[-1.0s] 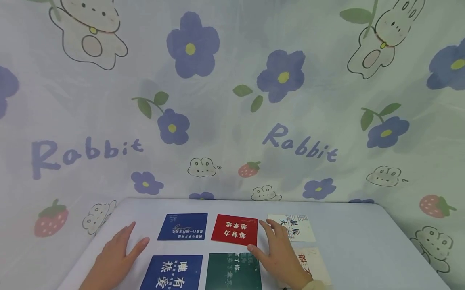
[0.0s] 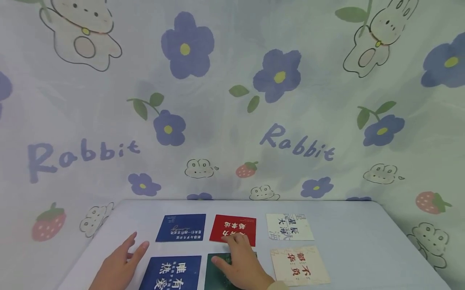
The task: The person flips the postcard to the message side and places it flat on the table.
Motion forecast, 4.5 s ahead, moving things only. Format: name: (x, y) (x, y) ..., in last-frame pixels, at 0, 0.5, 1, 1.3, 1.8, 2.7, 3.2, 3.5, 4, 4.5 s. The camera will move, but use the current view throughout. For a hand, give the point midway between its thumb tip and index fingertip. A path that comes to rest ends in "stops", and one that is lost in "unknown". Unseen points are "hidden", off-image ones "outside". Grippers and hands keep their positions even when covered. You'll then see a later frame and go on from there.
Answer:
blue postcard with large white characters: (170, 275) (170, 275) (170, 275) (170, 275) (170, 274) (169, 268) (168, 265) (169, 264) (170, 262) (171, 258)
left hand: (133, 242) (135, 247) (140, 261) (141, 266) (139, 275) (138, 267) (136, 263) (135, 261) stops
right hand: (208, 252) (196, 261) (187, 274) (185, 277) (184, 277) (185, 262) (185, 256) (185, 255) (187, 251) (189, 253)

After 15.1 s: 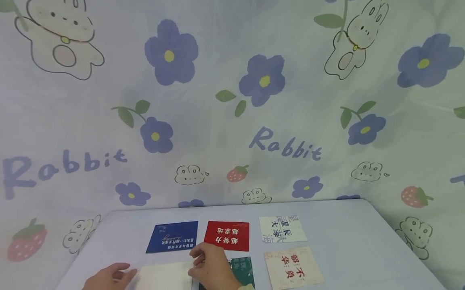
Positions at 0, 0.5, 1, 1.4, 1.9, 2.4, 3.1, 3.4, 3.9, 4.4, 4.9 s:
right hand: (178, 266) (182, 252) (183, 239) (179, 235) (178, 232) (178, 235) (179, 237) (178, 238) (180, 234) (184, 232) (186, 229)

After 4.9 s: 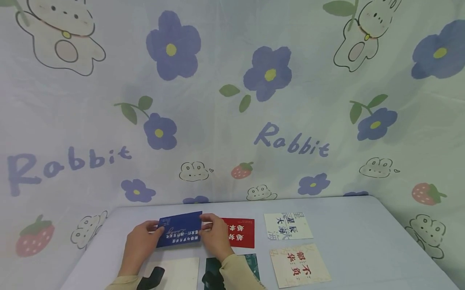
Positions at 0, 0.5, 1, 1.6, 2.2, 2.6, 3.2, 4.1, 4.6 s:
left hand: (149, 227) (146, 227) (144, 226) (144, 225) (142, 223) (140, 222) stops

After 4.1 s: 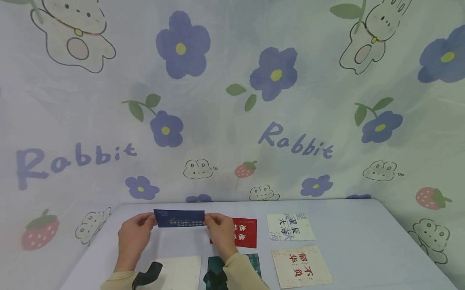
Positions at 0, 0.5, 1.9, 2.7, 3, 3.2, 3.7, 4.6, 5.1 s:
blue postcard with small white text lines: (179, 218) (180, 218) (178, 221) (178, 223) (178, 223) (179, 224) (179, 225) (178, 229) (179, 230)
left hand: (142, 217) (142, 218) (142, 221) (142, 221) (142, 221) (142, 221) (142, 225) (142, 228) (143, 229)
right hand: (197, 218) (197, 218) (196, 220) (195, 222) (195, 223) (195, 223) (195, 225) (193, 230) (194, 231)

